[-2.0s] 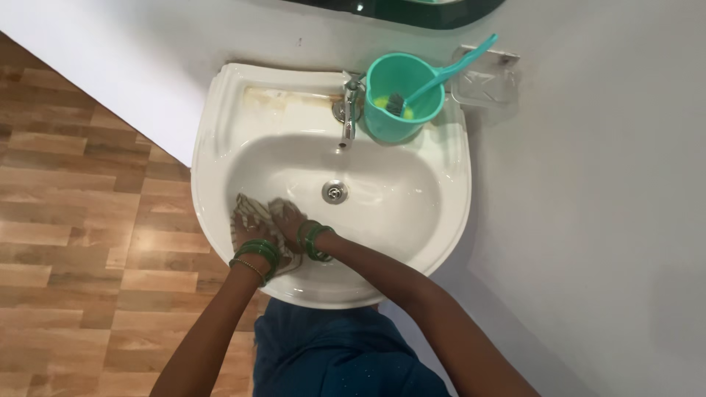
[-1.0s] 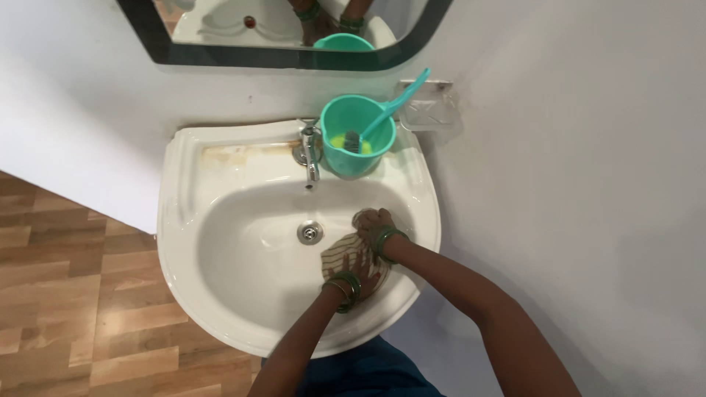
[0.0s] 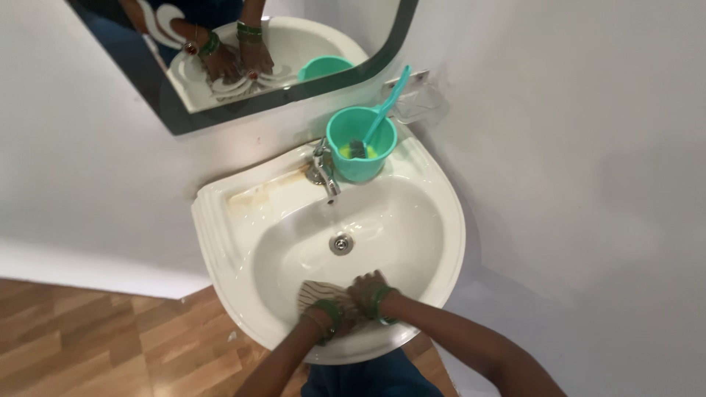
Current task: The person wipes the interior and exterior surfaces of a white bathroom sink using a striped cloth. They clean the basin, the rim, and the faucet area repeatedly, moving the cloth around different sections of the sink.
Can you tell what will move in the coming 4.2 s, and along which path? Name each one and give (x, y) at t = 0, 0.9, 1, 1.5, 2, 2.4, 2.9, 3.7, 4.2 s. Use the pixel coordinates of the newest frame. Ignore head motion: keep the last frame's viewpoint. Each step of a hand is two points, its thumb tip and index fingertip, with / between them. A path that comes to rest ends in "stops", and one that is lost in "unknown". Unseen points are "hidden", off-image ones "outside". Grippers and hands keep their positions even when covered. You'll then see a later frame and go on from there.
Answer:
striped cloth: (329, 300) (343, 268) (355, 251) (360, 215) (393, 227) (365, 287) (313, 311) (403, 267) (410, 228)
left hand: (356, 320)/(349, 316) (373, 292)/(374, 272) (380, 276)/(374, 257) (396, 227)/(373, 210) (413, 259)/(410, 239) (380, 317)/(380, 308) (326, 342)/(317, 317) (400, 294)/(397, 270) (416, 256)/(407, 234)
right hand: (359, 316)/(355, 294) (366, 258)/(362, 245) (383, 260)/(372, 233) (379, 210)/(357, 198) (409, 225)/(398, 205) (388, 294)/(386, 271) (334, 319)/(337, 305) (415, 277)/(420, 255) (422, 233)/(424, 212)

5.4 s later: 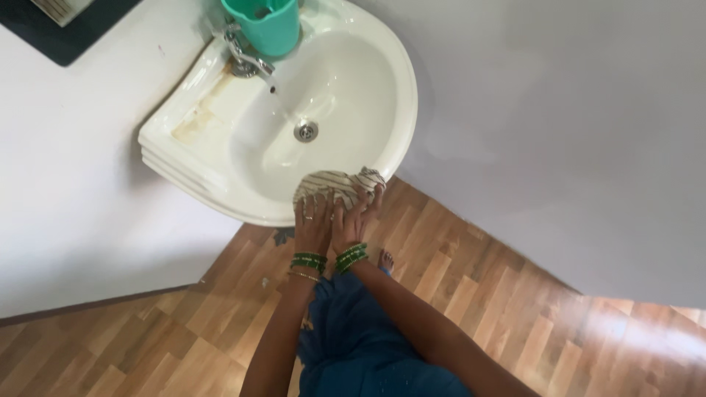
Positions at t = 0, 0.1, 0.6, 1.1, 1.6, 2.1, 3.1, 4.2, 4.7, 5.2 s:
striped cloth: (336, 187) (336, 187) (356, 169) (387, 113) (383, 75) (383, 69) (340, 186) (391, 127) (380, 72) (351, 44)
left hand: (329, 212)/(331, 190) (328, 213)/(329, 190) (358, 195)/(354, 173) (407, 150)/(388, 123) (423, 99)/(386, 84) (426, 98)/(388, 80) (339, 215)/(326, 187) (408, 161)/(389, 131) (422, 83)/(383, 72) (409, 57)/(362, 47)
right hand: (342, 201)/(361, 183) (340, 203)/(363, 181) (360, 172)/(378, 144) (392, 111)/(396, 78) (387, 75)/(379, 42) (387, 68)/(381, 34) (352, 188)/(363, 160) (394, 123)/(401, 87) (379, 65)/(371, 32) (353, 36)/(348, 5)

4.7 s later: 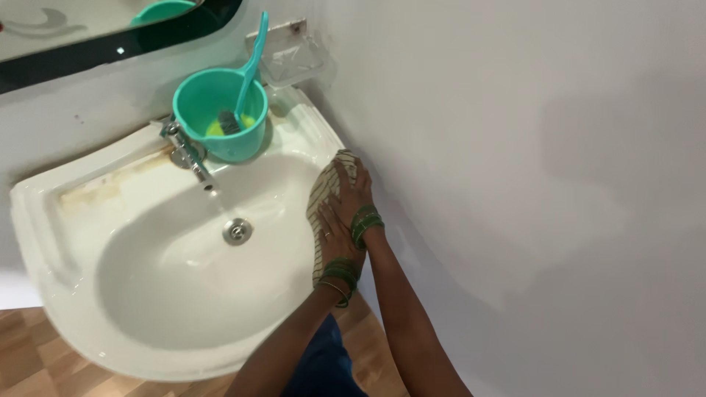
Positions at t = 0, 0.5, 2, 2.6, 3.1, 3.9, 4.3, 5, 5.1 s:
striped cloth: (330, 204) (314, 163) (306, 134) (339, 237) (306, 334) (274, 357) (225, 346) (135, 291) (131, 287)
left hand: (369, 233)/(334, 205) (368, 199)/(326, 169) (370, 148)/(321, 140) (350, 262)/(337, 240) (306, 359)/(298, 335) (273, 382)/(231, 393) (212, 344)/(178, 367) (144, 285)/(118, 298) (133, 280)/(104, 290)
right hand: (332, 197)/(338, 161) (316, 158)/(327, 125) (310, 126)/(314, 90) (345, 222)/(352, 187) (312, 339)/(331, 304) (288, 379)/(265, 348) (251, 364)/(212, 345) (152, 346)/(128, 290) (143, 346)/(121, 290)

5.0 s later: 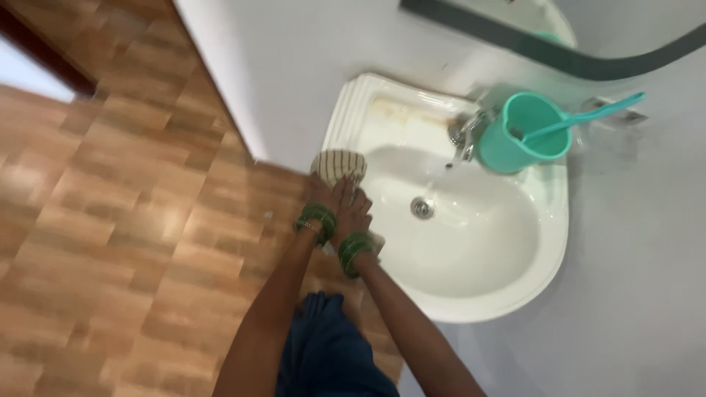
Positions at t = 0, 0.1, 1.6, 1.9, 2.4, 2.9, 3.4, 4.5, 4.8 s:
striped cloth: (341, 182) (341, 178) (366, 122) (370, 114) (361, 122) (349, 149) (344, 148) (364, 106) (357, 134)
left hand: (345, 182)/(317, 175) (344, 174)/(316, 163) (344, 96)/(347, 88) (343, 81)/(350, 79) (332, 111)/(337, 106) (323, 158)/(325, 144) (326, 165)/(327, 152) (347, 103)/(340, 97) (336, 140)/(332, 128)
right hand: (325, 224)/(350, 180) (320, 219)/(345, 176) (344, 99)/(367, 81) (344, 90)/(371, 76) (334, 110)/(356, 90) (325, 160)/(348, 130) (328, 156)/(357, 124) (343, 102)/(363, 78) (338, 142)/(353, 114)

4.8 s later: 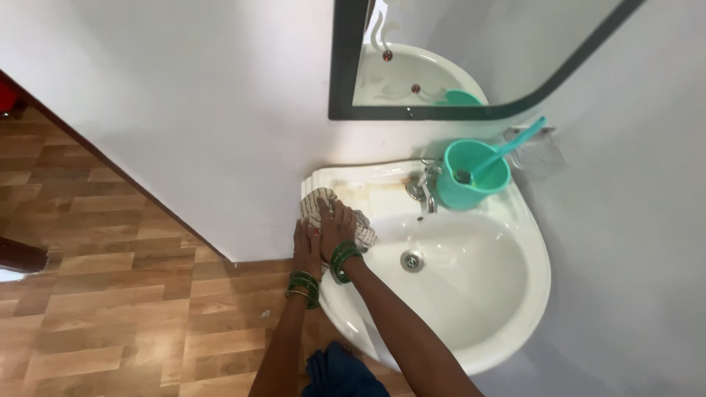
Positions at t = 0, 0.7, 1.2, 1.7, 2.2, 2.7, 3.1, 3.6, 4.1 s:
striped cloth: (331, 217) (342, 313) (394, 353) (437, 360) (372, 336) (336, 275) (337, 252) (334, 253) (339, 286)
left hand: (314, 229)/(306, 218) (348, 338)/(329, 313) (426, 373)/(413, 343) (462, 380)/(439, 347) (385, 343)/(363, 314) (331, 268)/(316, 245) (331, 245)/(322, 225) (331, 249)/(327, 235) (336, 277)/(330, 263)
right hand: (315, 229)/(322, 200) (340, 331)/(346, 297) (421, 369)/(421, 349) (449, 369)/(457, 347) (381, 355)/(381, 325) (330, 274)/(334, 244) (330, 247)/(333, 223) (332, 253)/(335, 231) (338, 280)/(335, 262)

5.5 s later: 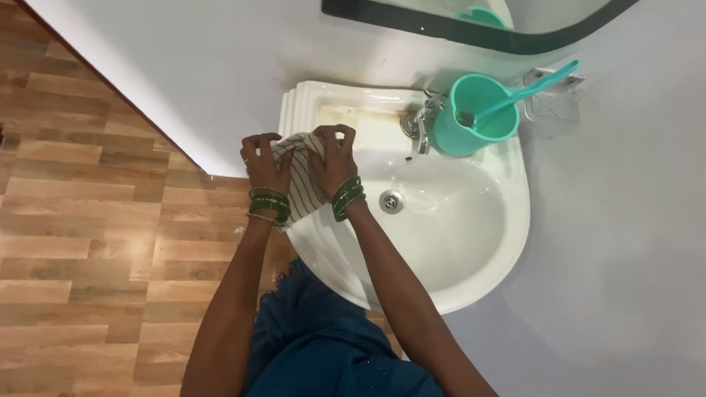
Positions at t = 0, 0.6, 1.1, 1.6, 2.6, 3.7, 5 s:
striped cloth: (301, 173) (300, 173) (298, 209) (325, 282) (295, 164) (312, 244) (352, 109)
left hand: (289, 156)/(281, 144) (296, 172)/(294, 160) (293, 203)/(291, 192) (319, 274)/(316, 267) (286, 167)/(287, 157) (298, 256)/(302, 241) (353, 131)/(355, 109)
right hand: (313, 157)/(319, 136) (304, 177)/(305, 162) (306, 211)/(302, 199) (330, 281)/(330, 271) (304, 160)/(292, 143) (324, 239)/(310, 231) (366, 135)/(373, 111)

